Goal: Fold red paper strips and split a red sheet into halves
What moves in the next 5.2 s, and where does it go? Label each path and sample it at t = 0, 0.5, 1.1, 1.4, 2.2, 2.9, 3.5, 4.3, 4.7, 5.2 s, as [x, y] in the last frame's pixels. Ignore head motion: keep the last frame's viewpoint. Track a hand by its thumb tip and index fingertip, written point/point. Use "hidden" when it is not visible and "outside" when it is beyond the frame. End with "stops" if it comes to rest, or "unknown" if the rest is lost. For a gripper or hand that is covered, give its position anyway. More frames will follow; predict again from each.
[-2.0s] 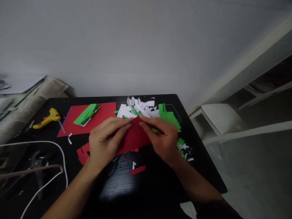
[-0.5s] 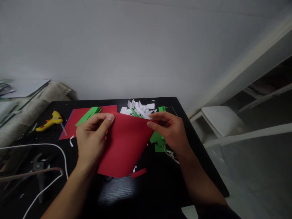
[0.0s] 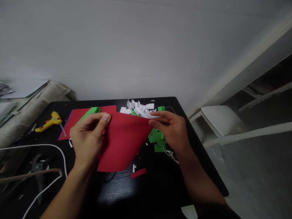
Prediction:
red paper sheet: [122, 141] [122, 142] [119, 143] [120, 143] [135, 174] [136, 127] [127, 148] [127, 142] stops
left hand: [109, 115]/[108, 114] [106, 114]/[106, 114] [104, 113]/[104, 114] [103, 113]/[102, 113] [134, 135]/[132, 141] [111, 116]/[105, 112] [128, 130]/[125, 125] [122, 123]/[116, 120] stops
right hand: [147, 121]/[150, 114] [143, 120]/[144, 119] [142, 121]/[140, 119] [141, 121]/[143, 122] [132, 144]/[135, 147] [153, 121]/[155, 116] [142, 132]/[142, 123] [147, 121]/[147, 121] stops

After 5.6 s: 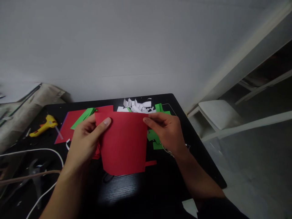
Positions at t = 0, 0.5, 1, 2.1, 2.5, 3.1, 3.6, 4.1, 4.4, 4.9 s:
red paper sheet: [123, 142] [125, 145] [126, 145] [132, 174] [140, 147] [123, 136] [127, 144] [118, 144] [110, 132] [125, 138]
left hand: [112, 119]/[113, 118] [101, 115]/[101, 119] [100, 115]/[99, 114] [139, 137]/[136, 144] [126, 133]/[125, 139] [112, 125]/[111, 127] [124, 133]/[126, 133] [106, 125]/[104, 126] [91, 116]/[89, 118] [105, 121]/[104, 122]
right hand: [143, 119]/[143, 118] [144, 118]/[144, 118] [144, 118]/[143, 117] [134, 133]/[137, 136] [151, 114]/[152, 117] [141, 132]/[140, 133] [131, 134]/[130, 135] [141, 132]/[141, 134] [154, 119]/[155, 122] [144, 120]/[144, 122]

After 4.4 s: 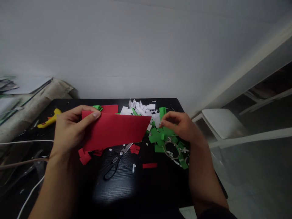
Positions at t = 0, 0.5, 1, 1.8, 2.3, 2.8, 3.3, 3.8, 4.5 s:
red paper sheet: [116, 130] [130, 137] [138, 149] [144, 134] [138, 125] [132, 119] [136, 107] [136, 108] [142, 202]
left hand: [100, 113]/[98, 114] [113, 119]/[112, 120] [134, 135]/[133, 139] [112, 115]/[112, 118] [120, 117]/[115, 104] [103, 105]/[109, 108] [113, 112]/[109, 120] unknown
right hand: [160, 121]/[160, 125] [149, 122]/[149, 123] [141, 133]/[141, 134] [160, 114]/[160, 116] [162, 108]/[161, 104] [161, 115]/[158, 110] [162, 110]/[163, 116] [162, 110]/[161, 113] [171, 177]/[167, 186]

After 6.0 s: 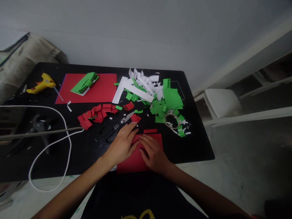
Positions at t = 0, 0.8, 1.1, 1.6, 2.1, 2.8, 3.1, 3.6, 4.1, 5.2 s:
left hand: [136, 141]/[139, 132] [135, 151]/[138, 139] [140, 150]/[141, 136] [140, 149]/[140, 136] [140, 150]/[139, 136] [145, 136]/[144, 137] [144, 133]/[142, 135] [131, 134]/[128, 137] [120, 135]/[117, 140] [116, 136]/[113, 141]
right hand: [142, 150]/[136, 140] [152, 145]/[149, 138] [153, 143]/[150, 136] [146, 133]/[145, 137] [162, 132]/[162, 135] [151, 136]/[150, 139] stops

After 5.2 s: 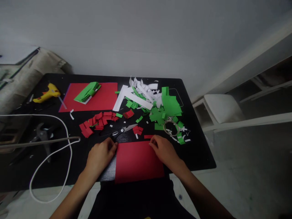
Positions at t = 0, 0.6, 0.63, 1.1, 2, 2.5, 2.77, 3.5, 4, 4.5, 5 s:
right hand: [151, 143]/[150, 144] [151, 143]/[150, 144] [151, 143]/[150, 144] [151, 143]/[150, 144] [151, 143]/[150, 144] [150, 143]/[149, 145] [135, 143]/[134, 145] [135, 141]/[135, 142] [143, 140]/[143, 142] [151, 140]/[151, 142] [155, 139]/[156, 141]

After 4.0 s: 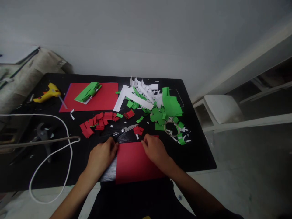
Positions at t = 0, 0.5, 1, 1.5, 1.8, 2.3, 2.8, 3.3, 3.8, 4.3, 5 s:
left hand: [116, 143]/[113, 147] [116, 143]/[113, 147] [116, 143]/[112, 147] [117, 143]/[113, 147] [139, 145]/[136, 147] [150, 148]/[153, 141] unknown
right hand: [143, 141]/[143, 143] [151, 140]/[152, 143] [156, 140]/[156, 142] stops

